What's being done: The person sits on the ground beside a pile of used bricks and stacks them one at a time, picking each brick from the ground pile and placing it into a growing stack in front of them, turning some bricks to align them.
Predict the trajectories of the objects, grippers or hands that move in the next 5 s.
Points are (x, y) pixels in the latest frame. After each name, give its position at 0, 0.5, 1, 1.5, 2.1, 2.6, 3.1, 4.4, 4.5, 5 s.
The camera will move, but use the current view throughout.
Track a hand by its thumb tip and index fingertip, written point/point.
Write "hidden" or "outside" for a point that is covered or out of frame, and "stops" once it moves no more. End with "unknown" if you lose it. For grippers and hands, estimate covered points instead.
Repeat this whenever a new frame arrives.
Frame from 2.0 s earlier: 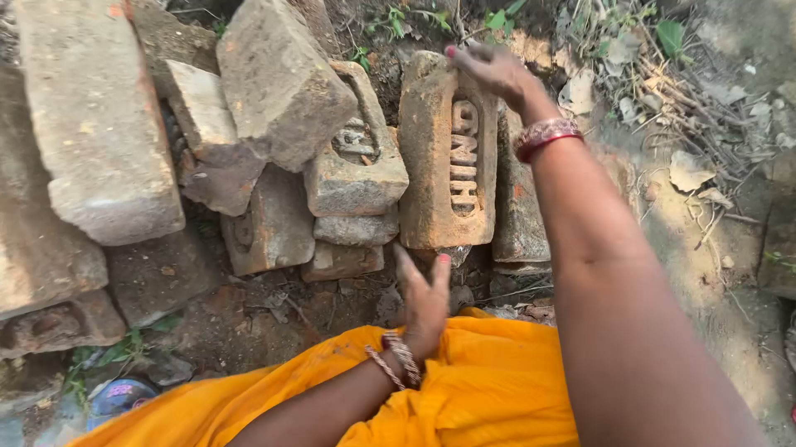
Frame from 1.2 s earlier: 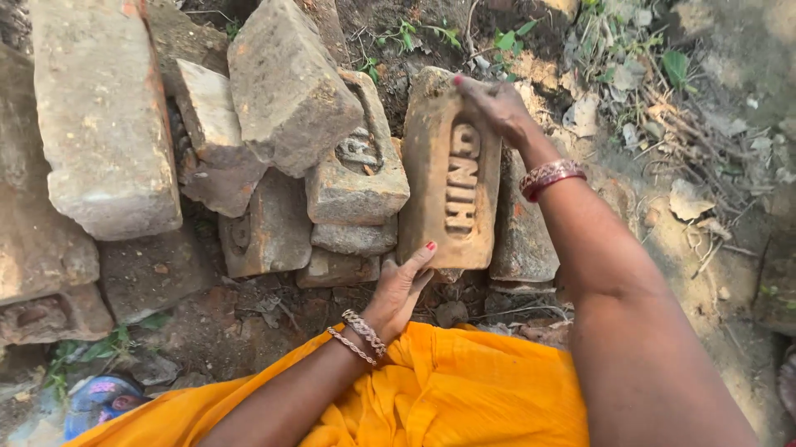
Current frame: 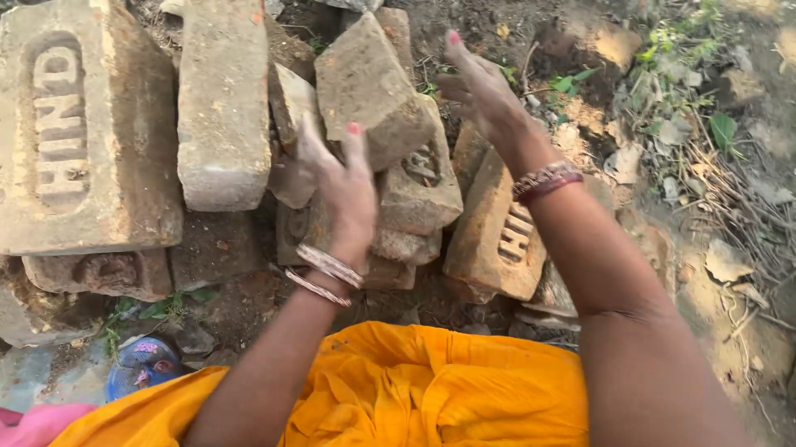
broken rough brown brick: (371, 89) (358, 91) (481, 77) (529, 147) (513, 181) stops
long brick with orange flecks: (225, 102) (225, 102) (225, 102) (225, 102) (225, 102) (209, 118) (222, 116) (426, 143) (418, 161) (413, 159)
left hand: (371, 125)/(304, 108) (347, 137)/(312, 153) (491, 148)/(413, 117) (562, 179)/(489, 117) (307, 75)/(216, 19) (137, 94)/(151, 70) (232, 78)/(188, 53) (427, 97)/(399, 70) (433, 55)/(383, 13) outside
right hand: (456, 39)/(450, 54) (364, 55)/(372, 37) (514, 28)/(506, 24) (545, 127)/(538, 110) (326, 26)/outside (165, 71)/(265, 0) (213, 70)/(277, 13) (445, 101)/(452, 93) (427, 93)/(436, 88) (39, 91)/(127, 38)

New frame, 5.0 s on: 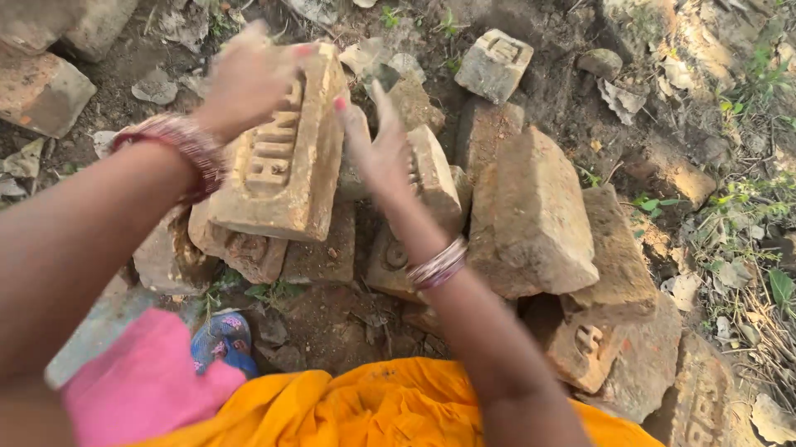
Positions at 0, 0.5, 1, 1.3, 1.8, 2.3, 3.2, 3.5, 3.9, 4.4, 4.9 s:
pale tan HIND brick: (284, 143) (272, 148) (340, 140) (438, 152) (458, 168) (435, 217) stops
grey square half brick: (358, 147) (358, 147) (358, 147) (358, 147) (358, 147) (302, 153) (297, 151) (415, 106) (500, 148) (456, 148) (456, 148)
small brick piece stamped D: (239, 246) (239, 246) (239, 246) (239, 246) (239, 246) (239, 246) (239, 246) (239, 246) (239, 246) (239, 246) (223, 245)
left hand: (303, 52)/(268, 24) (261, 122)/(222, 106) (336, 124)/(332, 105) (446, 99)/(449, 101) (428, 124)/(432, 132) (292, 143)/(258, 147) (281, 145)/(275, 127) (399, 98)/(388, 43) (499, 142)/(487, 101) (216, 155)/(190, 123) (236, 232)/(159, 157)
right hand: (333, 103)/(372, 83) (276, 159)/(337, 140) (363, 148)/(381, 122) (462, 113)/(507, 88) (430, 133)/(467, 112) (303, 177)/(343, 141) (294, 183)/(351, 139) (397, 147)/(473, 101) (521, 132)/(537, 126) (254, 192)/(283, 147) (231, 256)/(251, 214)

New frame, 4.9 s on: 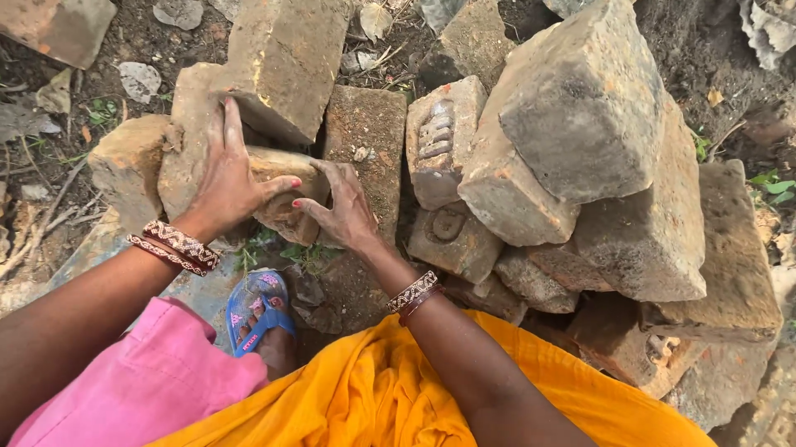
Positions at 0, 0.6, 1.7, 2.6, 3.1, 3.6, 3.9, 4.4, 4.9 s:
small brick piece stamped D: (286, 192) (287, 196) (349, 153) (365, 163) stops
long plain olive-brown brick: (286, 62) (286, 62) (286, 62) (295, 29) outside outside outside outside outside
left hand: (300, 179)/(219, 90) (290, 226)/(267, 160) (208, 7)/(202, 4) outside/(313, 19) outside outside outside (235, 16)/(204, 8) (265, 124)/(185, 26)
right hand: (294, 204)/(315, 159) (306, 223)/(321, 184) (335, 137)/(354, 98) (328, 6)/(375, 35) outside (373, 49)/(439, 4) (368, 89)/(421, 37) (243, 173)/(277, 133) (212, 203)/(267, 160)

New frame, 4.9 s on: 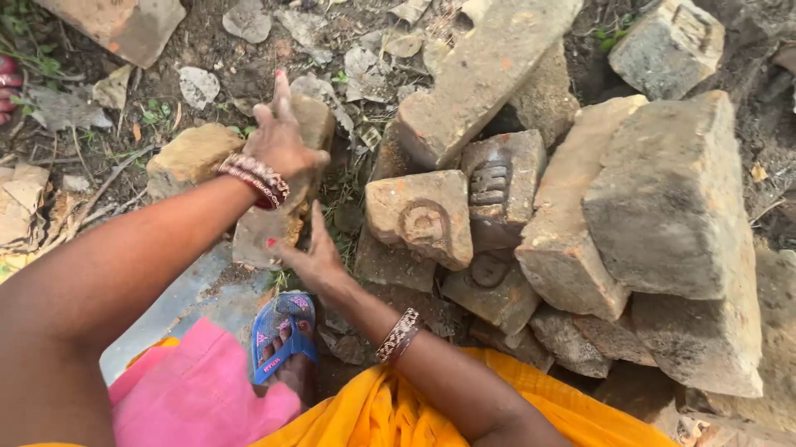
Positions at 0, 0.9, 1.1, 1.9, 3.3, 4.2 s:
brown RPS brick: (284, 180) hidden outside (629, 207) stops
chipped yellowish half brick: (193, 161) (193, 161) (193, 161) (193, 161) (353, 130) (472, 153)
left hand: (331, 168)/(269, 65) (619, 179)/outside (663, 157)/(615, 67) (402, 149)/(390, 91) (400, 176)/(312, 15) outside/(772, 34)
right hand: (269, 246)/(323, 201) (425, 283)/(591, 240) (496, 293)/(654, 262) (404, 251)/(510, 189) (381, 354)/(500, 259) outside

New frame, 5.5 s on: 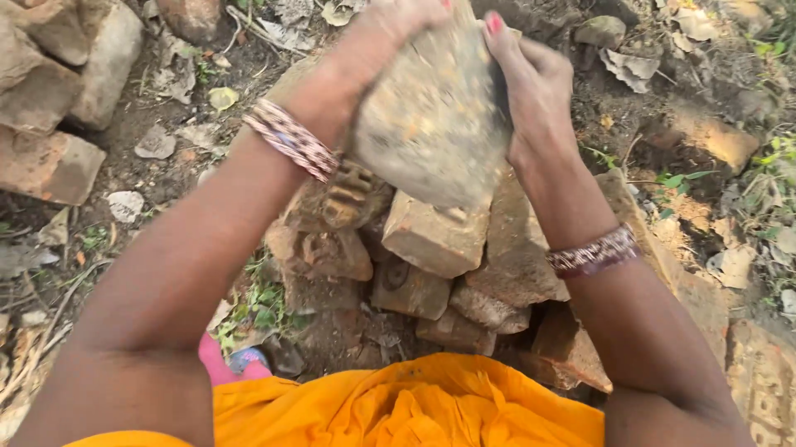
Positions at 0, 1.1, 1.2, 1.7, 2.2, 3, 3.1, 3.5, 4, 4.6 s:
broken rough brown brick: (628, 217) (628, 217) (628, 217) (659, 244) (660, 245) outside outside outside outside outside
long brick with orange flecks: (522, 242) (522, 242) (522, 242) (522, 242) (522, 242) (522, 242) (522, 242) (522, 242) (522, 242) (626, 234)
grey square half brick: (433, 112) (373, 136) stops
left hand: (445, 7)/(452, 27) (522, 140)/(508, 64) (562, 168)/(550, 95) (644, 227)/(617, 174) (613, 208)/(587, 175) (604, 192)/(592, 152) (602, 192)/(579, 150) (604, 190)/(561, 155) (590, 194)/(548, 165) (614, 179)/(563, 166)
right hand: (496, 26)/(478, 44) (616, 122)/(651, 94) (647, 134)/(682, 108) (671, 196)/(665, 210) (639, 206)/(641, 222) (783, 300)/(782, 302) outside/(793, 318) (784, 321)/outside outside (626, 189)/(589, 201)

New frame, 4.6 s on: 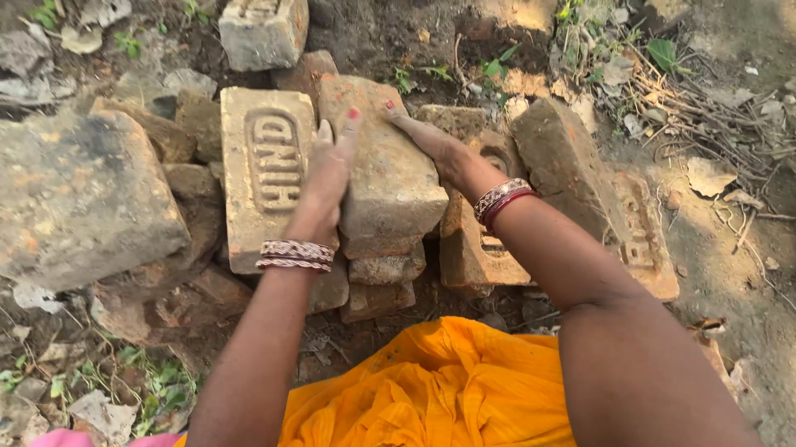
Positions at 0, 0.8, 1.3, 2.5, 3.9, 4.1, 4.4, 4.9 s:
long brick with orange flecks: (383, 159) (456, 163) (517, 198) (500, 225) stops
pale tan HIND brick: (270, 174) (270, 174) (270, 174) (279, 217) (433, 206) (402, 217) stops
grey square half brick: (87, 199) (87, 199) (87, 199) (87, 199) (87, 199) (87, 199) (87, 199) (70, 242)
left hand: (348, 113)/(323, 117) (434, 117)/(376, 114) (474, 148)/(436, 141) (270, 201)/(225, 193) (400, 175)/(374, 156) (314, 141)/(276, 116) outside outside
right hand: (388, 111)/(374, 136) (467, 96)/(452, 91) (493, 88)/(490, 97) (267, 143)/(293, 140) (395, 164)/(410, 139) (346, 141)/(362, 115) (182, 146)/(193, 145) (75, 211)/(108, 221)

